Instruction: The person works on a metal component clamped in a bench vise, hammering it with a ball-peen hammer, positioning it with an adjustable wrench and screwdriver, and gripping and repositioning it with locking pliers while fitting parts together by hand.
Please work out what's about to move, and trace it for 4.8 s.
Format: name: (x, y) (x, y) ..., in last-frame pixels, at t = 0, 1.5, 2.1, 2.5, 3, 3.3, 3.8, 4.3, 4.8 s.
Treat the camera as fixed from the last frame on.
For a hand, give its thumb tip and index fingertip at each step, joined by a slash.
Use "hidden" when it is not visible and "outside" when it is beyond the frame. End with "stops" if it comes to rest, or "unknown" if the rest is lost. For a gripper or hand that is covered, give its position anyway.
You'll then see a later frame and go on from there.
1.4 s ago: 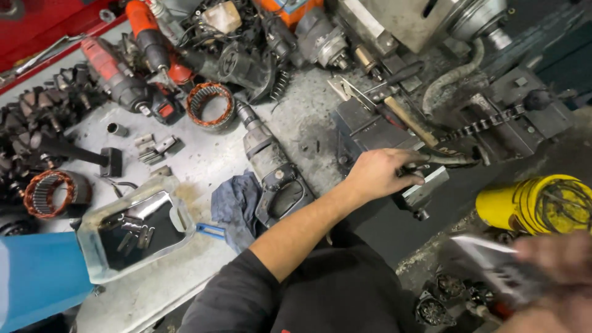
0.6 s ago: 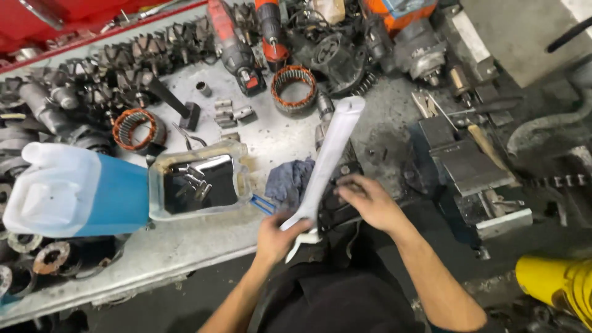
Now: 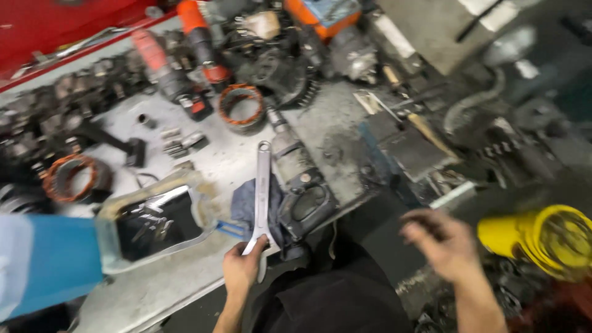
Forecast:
ball-peen hammer with wooden handle: (426, 130) (417, 106) (463, 109) (517, 169) (489, 171) (491, 182) (556, 181) (518, 198) (561, 186)
left hand: (263, 238)/(255, 246) (397, 173)/(381, 165) (439, 168)/(439, 156) (445, 164)/(442, 143) (435, 170)/(433, 159) (435, 171)/(434, 159) (414, 199)/(400, 168) (380, 220)/(377, 214) (382, 223)/(380, 218)
right hand: (411, 225)/(409, 216) (440, 125)/(446, 110) (457, 134)/(464, 146) (529, 199)/(525, 202) (502, 208)/(520, 214) (500, 220)/(518, 225) (535, 224)/(545, 230) (520, 239)/(534, 246) (534, 228)/(544, 231)

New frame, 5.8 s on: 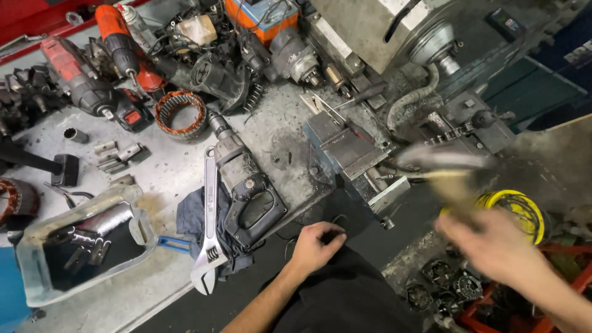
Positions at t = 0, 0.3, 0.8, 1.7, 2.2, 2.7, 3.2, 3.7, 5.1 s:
ball-peen hammer with wooden handle: (455, 192) (505, 162) (558, 161) (510, 160) (463, 177) (471, 184) (451, 183) (414, 114) hidden
left hand: (342, 238)/(341, 232) (333, 235)/(332, 229) (335, 239)/(334, 233) (340, 236)/(338, 229) (385, 181)/(386, 169) (389, 175)/(388, 162) (329, 208)/(321, 195) (256, 228)/(248, 225) (238, 205)/(231, 204)
right hand: (454, 220)/(459, 224) (474, 210)/(487, 218) (493, 196)/(495, 187) (481, 207)/(485, 210) (455, 217)/(478, 233) (452, 221)/(469, 234) (450, 227)/(473, 236) (410, 142)/(435, 149) (310, 61)/(315, 53)

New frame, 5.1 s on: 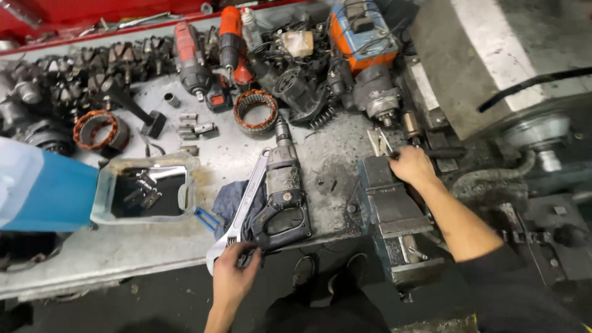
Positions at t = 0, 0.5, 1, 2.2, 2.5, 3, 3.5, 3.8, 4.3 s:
silver locking pliers: (380, 144) (384, 138) (430, 161) outside outside outside outside outside outside
left hand: (258, 251)/(253, 246) (258, 253)/(254, 247) (285, 251)/(283, 244) outside outside outside outside outside outside
right hand: (388, 160)/(396, 154) (395, 151)/(398, 150) (453, 189)/(461, 192) outside outside outside outside outside outside

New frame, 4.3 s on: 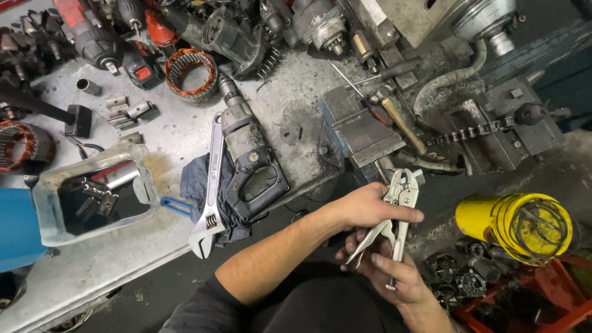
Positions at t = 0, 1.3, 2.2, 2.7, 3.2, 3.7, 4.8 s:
silver locking pliers: (393, 217) (395, 197) (385, 195) (387, 206) (391, 204) (390, 193) (376, 184)
left hand: (417, 218)/(404, 221) (427, 209)/(415, 215) (422, 200)/(407, 206) (337, 171)/(367, 174) (341, 166)/(375, 166) (408, 209)/(381, 191) (379, 230)/(351, 189)
right hand: (379, 259)/(358, 234) (393, 238)/(371, 237) (368, 231)/(368, 242) (374, 233)/(375, 242) (380, 225)/(379, 241) (372, 241)/(368, 238) (413, 186)/(403, 144)

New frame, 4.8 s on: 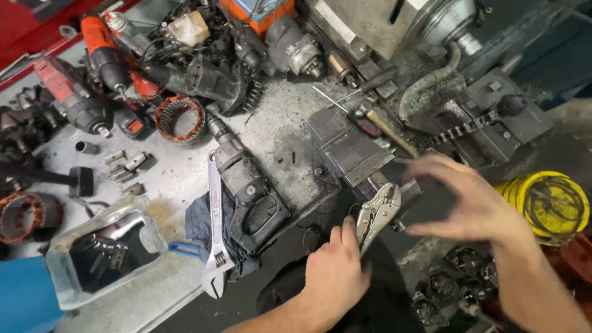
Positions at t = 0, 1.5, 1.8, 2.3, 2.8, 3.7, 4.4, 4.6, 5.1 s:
silver locking pliers: (373, 220) (368, 211) (368, 211) (380, 209) (417, 189) (434, 176) (417, 181) (463, 182) (454, 219)
small metal shaft component: hidden hidden hidden hidden hidden hidden (391, 207) (380, 205) (379, 209)
left hand: (368, 268)/(346, 220) (323, 205)/(341, 187) (331, 210)/(335, 189) (356, 181)/(358, 173) (403, 169)/(405, 163) (386, 229)/(395, 182) (381, 214)/(388, 204) (383, 221)/(387, 197) (373, 214)/(379, 201)
right hand: (406, 232)/(403, 186) (393, 203)/(374, 184) (392, 202)/(354, 200) (380, 179)/(356, 184) (377, 175)/(378, 181) (447, 159)/(429, 152) (473, 193)/(434, 194) (517, 195)/(482, 183) (488, 203)/(475, 206)

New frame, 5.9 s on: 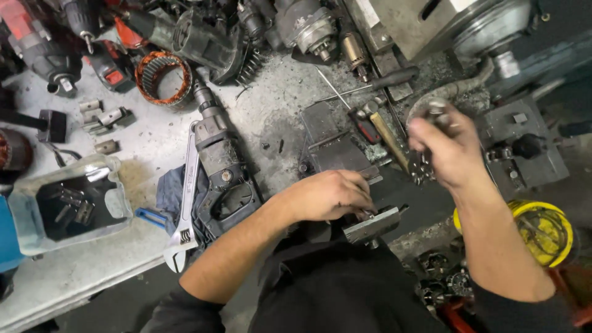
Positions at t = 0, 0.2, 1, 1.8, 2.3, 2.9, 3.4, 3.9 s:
silver locking pliers: (427, 143) (368, 99) (281, 109) stops
small metal shaft component: (369, 204) (368, 208) (366, 191) (369, 180) (366, 186) (374, 180) (381, 175) (383, 178)
left hand: (356, 216)/(373, 208) (367, 228)/(378, 201) (355, 202)/(353, 185) (366, 185)/(365, 176) (365, 198)/(361, 170) (366, 185)/(365, 174) (318, 172)/(320, 165) (339, 200)/(335, 192)
right hand: (418, 122)/(420, 122) (356, 92)/(369, 79) (386, 175)/(371, 155) (368, 185)/(370, 175) (373, 194)/(373, 163) (366, 186)/(367, 174) (379, 186)/(381, 162) (383, 191)/(380, 167)

